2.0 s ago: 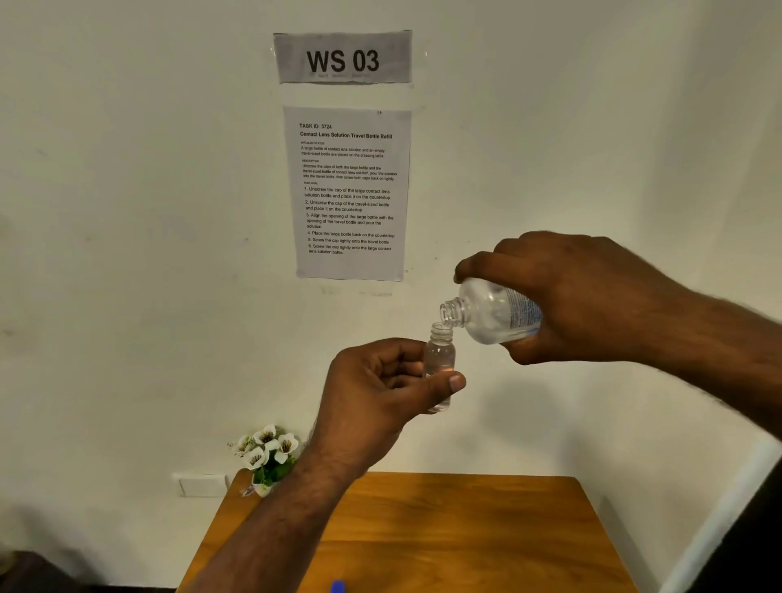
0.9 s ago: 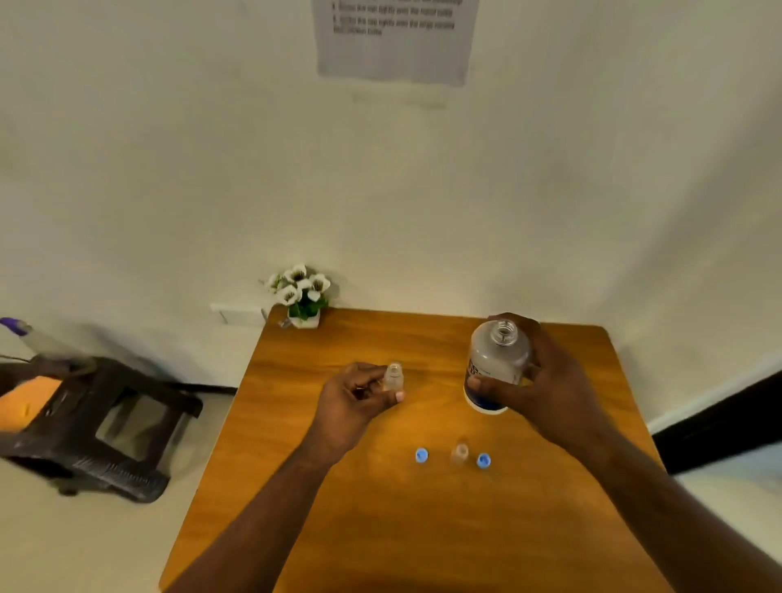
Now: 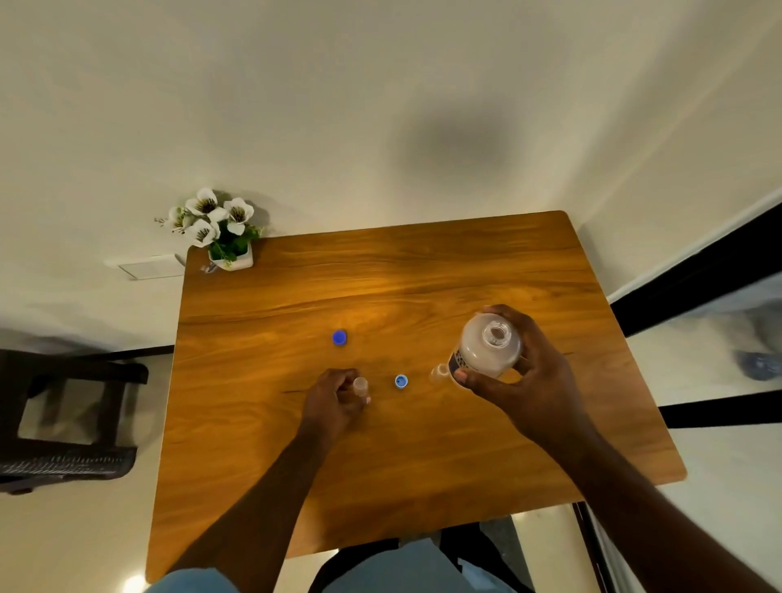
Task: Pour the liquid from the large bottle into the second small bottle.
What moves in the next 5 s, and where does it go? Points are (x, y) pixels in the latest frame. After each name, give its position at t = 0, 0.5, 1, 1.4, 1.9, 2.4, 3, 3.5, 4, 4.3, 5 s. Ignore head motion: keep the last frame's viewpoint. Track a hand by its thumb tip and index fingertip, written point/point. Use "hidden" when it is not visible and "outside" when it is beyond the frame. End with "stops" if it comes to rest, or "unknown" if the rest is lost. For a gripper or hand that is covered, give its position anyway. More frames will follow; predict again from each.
large clear bottle with blue label: (484, 350) (560, 355) (601, 348) (640, 290) outside outside outside outside outside outside outside
small clear travel bottle: (440, 372) (440, 372) (437, 361) (465, 264) (590, 134) (762, 19) (743, 7) (705, 21) outside outside (686, 25)
left hand: (370, 400)/(355, 370) (452, 392)/(430, 354) (449, 366)/(436, 350) (482, 275)/(467, 248) (622, 168)/(611, 103) (774, 93)/outside outside (744, 92)/outside outside outside (720, 96)/outside
right hand: (460, 378)/(487, 310) (532, 385)/(567, 314) (572, 378)/(605, 308) (599, 323)/(642, 229) (766, 162)/outside unknown

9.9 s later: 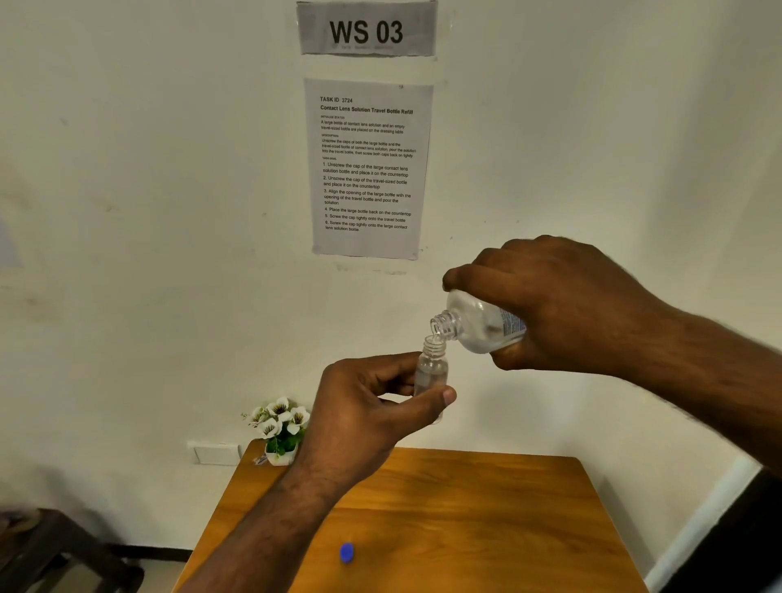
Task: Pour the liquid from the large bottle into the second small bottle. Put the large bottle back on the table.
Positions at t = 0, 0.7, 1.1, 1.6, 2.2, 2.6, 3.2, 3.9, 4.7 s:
large clear bottle with blue label: (486, 322) (488, 323) (494, 324) (498, 358) (509, 514) (511, 566) (491, 554) (404, 506) (416, 507)
small clear travel bottle: (431, 374) (432, 374) (436, 375) (441, 395) (431, 568) outside outside outside outside
left hand: (445, 390)/(442, 362) (448, 387)/(446, 359) (450, 391)/(449, 362) (457, 414)/(454, 386) (446, 586)/(433, 553) outside outside outside outside
right hand: (492, 351)/(451, 283) (492, 354)/(451, 284) (497, 353)/(458, 286) (482, 395)/(469, 322) (490, 543)/(503, 481) outside/(507, 549) outside/(487, 541) (395, 543)/(406, 497) outside

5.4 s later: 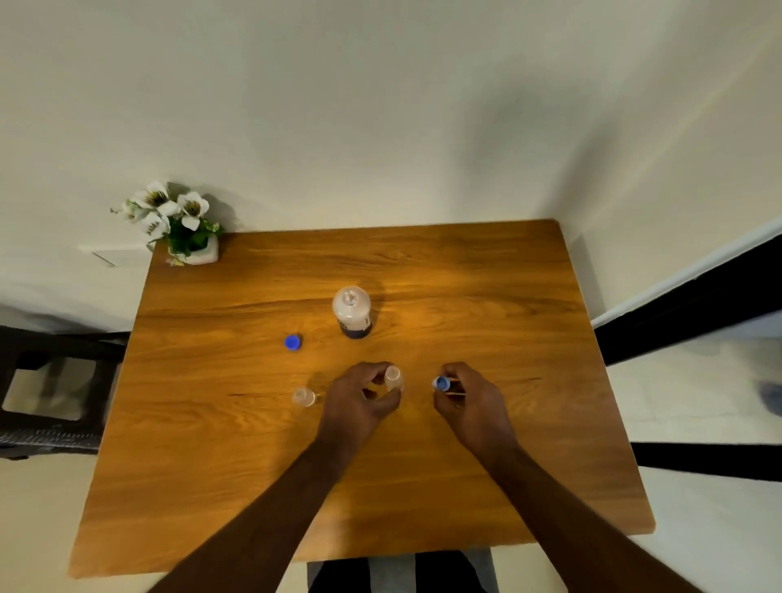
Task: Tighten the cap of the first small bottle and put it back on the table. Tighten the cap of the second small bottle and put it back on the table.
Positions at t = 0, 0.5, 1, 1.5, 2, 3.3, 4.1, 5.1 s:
small clear travel bottle: (392, 379) (404, 188) outside outside hidden outside (505, 238) (501, 241)
light blue small bottle cap: (441, 384) (484, 133) hidden hidden hidden outside (511, 223) (507, 230)
left hand: (400, 388)/(394, 366) (416, 205)/(408, 161) outside unknown
right hand: (434, 392)/(438, 372) (476, 152)/(489, 102) unknown

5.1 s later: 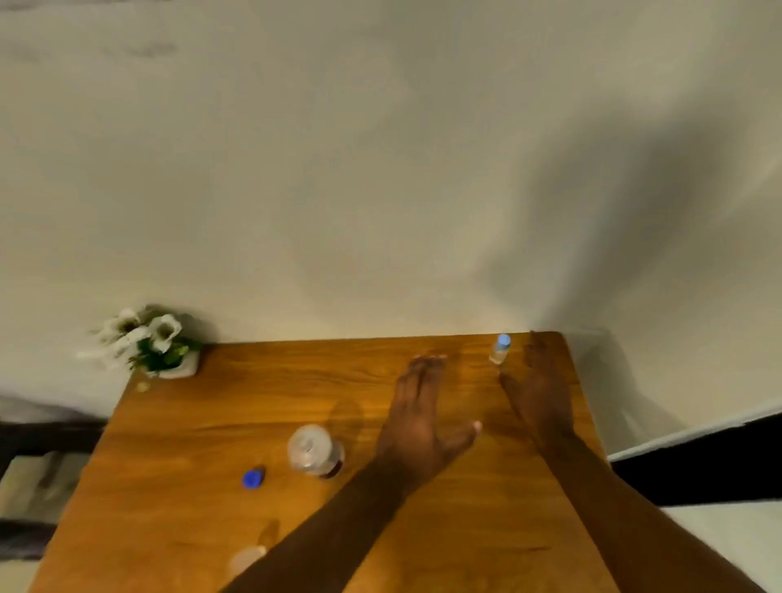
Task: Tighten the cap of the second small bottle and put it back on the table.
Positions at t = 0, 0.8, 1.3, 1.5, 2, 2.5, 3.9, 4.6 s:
small clear travel bottle: (246, 561) (246, 561) (260, 543) (250, 538) (156, 499) outside outside (429, 350)
light blue small bottle cap: hidden (287, 559) (301, 551) (285, 555) (201, 531) hidden hidden (437, 314)
left hand: (480, 420)/(442, 352) (245, 582)/(225, 520) (268, 556)/(267, 520) (262, 550)/(258, 517) (184, 535)/(159, 459) outside unknown
right hand: (499, 369)/(533, 337) (289, 566)/(304, 531) (292, 565)/(301, 539) (280, 573)/(284, 536) (197, 542)/(187, 502) unknown

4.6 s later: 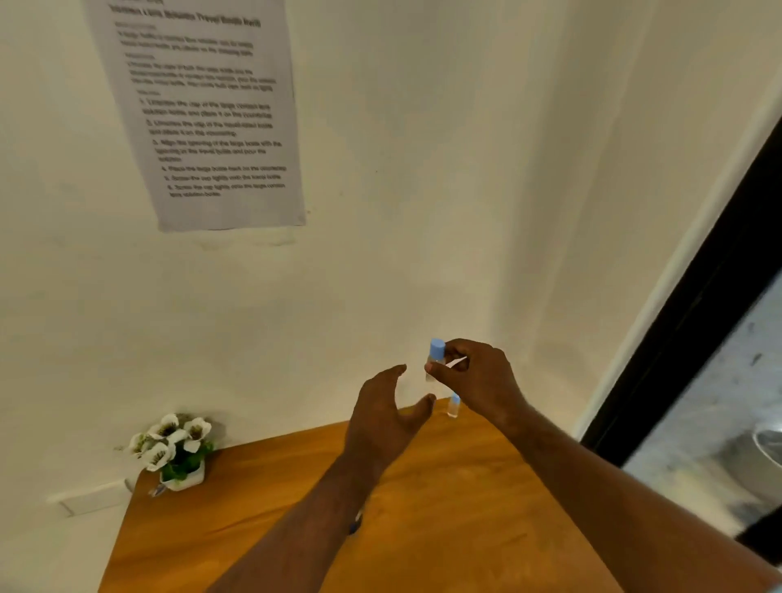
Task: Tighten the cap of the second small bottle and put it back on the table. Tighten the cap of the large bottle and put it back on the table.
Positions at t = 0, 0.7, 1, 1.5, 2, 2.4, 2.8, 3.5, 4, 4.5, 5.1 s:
large clear bottle with blue label: (356, 522) (356, 522) (356, 522) (356, 522) (356, 522) (341, 501) (271, 516) (178, 576) (213, 482) (270, 329) (336, 273)
small clear travel bottle: (435, 369) (428, 397) (427, 403) (421, 406) (421, 406) (421, 406) (421, 406) (421, 406) (421, 406) (421, 406) hidden
light blue small bottle cap: (436, 350) (425, 392) (425, 397) (423, 396) (423, 396) (423, 396) (423, 396) (423, 396) (423, 396) (423, 396) hidden
dark blue screw cap: (281, 554) (281, 554) (281, 554) (281, 554) (281, 554) (281, 554) (281, 554) (279, 553) (259, 416) (271, 252) (327, 187)
left hand: (433, 396)/(402, 364) (426, 418)/(387, 398) (424, 423)/(386, 404) (425, 416)/(388, 393) (363, 475)/(328, 443) (364, 518)/(339, 480) (298, 531)/(276, 496) (206, 586)/(183, 549) (243, 488)/(224, 449) (306, 317)/(285, 288) (368, 248)/(339, 222)
right hand: (426, 362)/(436, 354) (423, 391)/(425, 390) (424, 401)/(425, 399) (420, 406)/(430, 386) (397, 444)/(408, 423) (390, 477)/(399, 453) (327, 508)/(332, 478) (276, 555)/(270, 536) (251, 424)/(256, 412) (272, 260)/(279, 245) (321, 176)/(331, 157)

